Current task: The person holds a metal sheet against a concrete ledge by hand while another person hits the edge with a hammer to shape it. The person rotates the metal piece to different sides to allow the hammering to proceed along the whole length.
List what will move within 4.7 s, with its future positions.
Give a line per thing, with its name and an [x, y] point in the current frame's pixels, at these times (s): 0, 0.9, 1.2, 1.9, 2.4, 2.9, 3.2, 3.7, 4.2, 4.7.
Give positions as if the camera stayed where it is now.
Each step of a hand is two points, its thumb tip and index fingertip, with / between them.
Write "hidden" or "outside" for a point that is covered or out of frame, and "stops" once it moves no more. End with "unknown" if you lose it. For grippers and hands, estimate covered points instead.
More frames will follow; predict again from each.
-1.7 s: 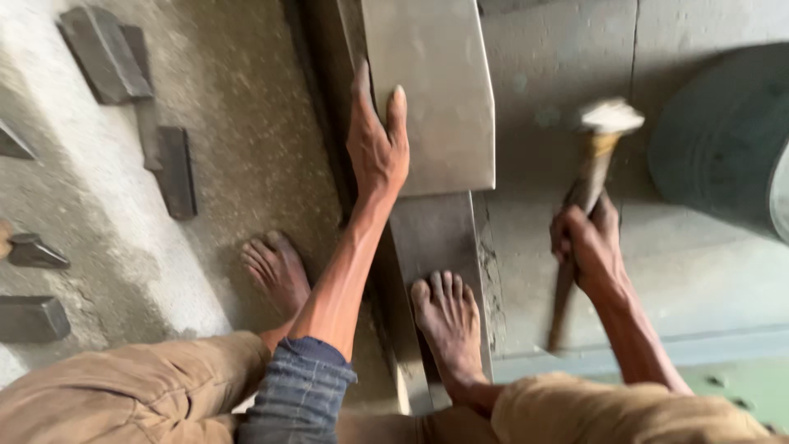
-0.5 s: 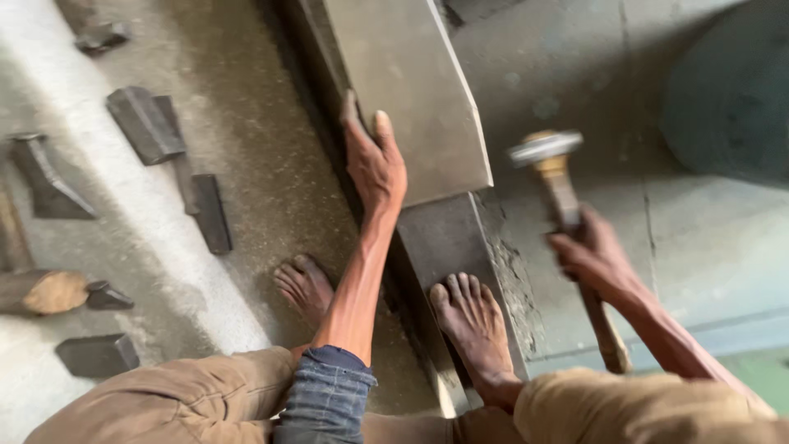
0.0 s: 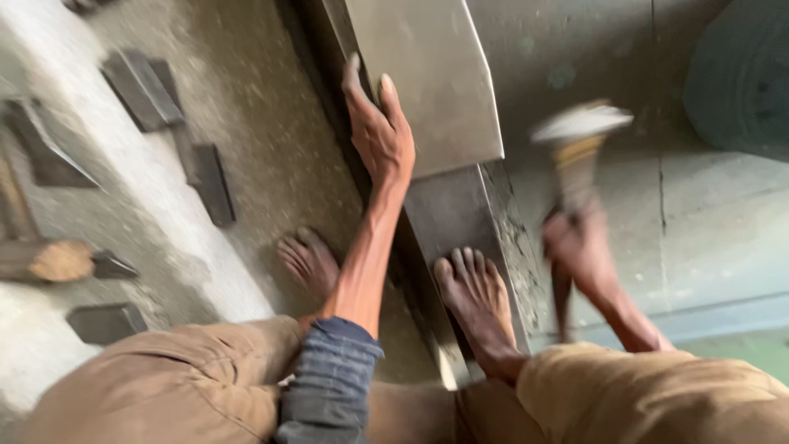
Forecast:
small steel hammer with wooden handle: [576, 191] [533, 197] [530, 188] [619, 186] [554, 221] [525, 158] [487, 160] [469, 140] [493, 154] [604, 183]
long tapered metal sheet: [428, 80] [405, 93] [408, 97] [430, 68] [427, 58] [358, 71] [360, 99] [360, 106] [369, 99] [401, 69]
left hand: [381, 96]/[353, 75] [355, 80]/[339, 72] [360, 82]/[343, 75] [420, 119]/[362, 106] [414, 114]/[369, 89] [343, 102]/[323, 95] [338, 115]/[323, 111] [336, 110]/[315, 103] [343, 113]/[321, 104] [389, 115]/[356, 115]
right hand: [561, 225]/[566, 211] [540, 232]/[545, 188] [529, 217]/[527, 178] [590, 189]/[613, 145] [560, 226]/[595, 182] [523, 190]/[532, 136] [497, 178]/[481, 141] [491, 165]/[469, 127] [505, 171]/[489, 143] [591, 185]/[607, 140]

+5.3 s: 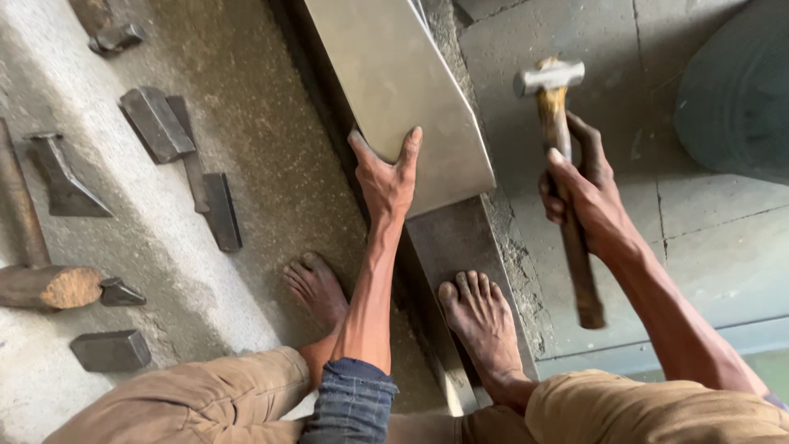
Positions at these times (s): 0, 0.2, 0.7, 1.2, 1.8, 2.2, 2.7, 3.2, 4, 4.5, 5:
small steel hammer with wooden handle: [562, 166] [554, 174] [598, 175] [625, 173] [595, 210] [604, 189] [604, 199] [610, 187] [573, 250] stops
long tapered metal sheet: [398, 99] [397, 95] [408, 104] [405, 99] [414, 110] [408, 101] [373, 28] [390, 40] [376, 35] [378, 24] [402, 134]
left hand: [420, 134]/[370, 124] [418, 134]/[367, 124] [415, 135]/[366, 125] [414, 126]/[359, 112] [415, 136]/[364, 122] [418, 127]/[357, 107] [419, 161]/[361, 139] [277, 1]/outside outside outside [385, 102]/[370, 69]
right hand: [547, 166]/[559, 125] [540, 186]/[552, 135] [566, 206]/[597, 153] [593, 197]/[628, 141] [583, 230]/[597, 177] [582, 218]/[617, 169] [581, 228]/[610, 173] [582, 207]/[588, 194] unknown

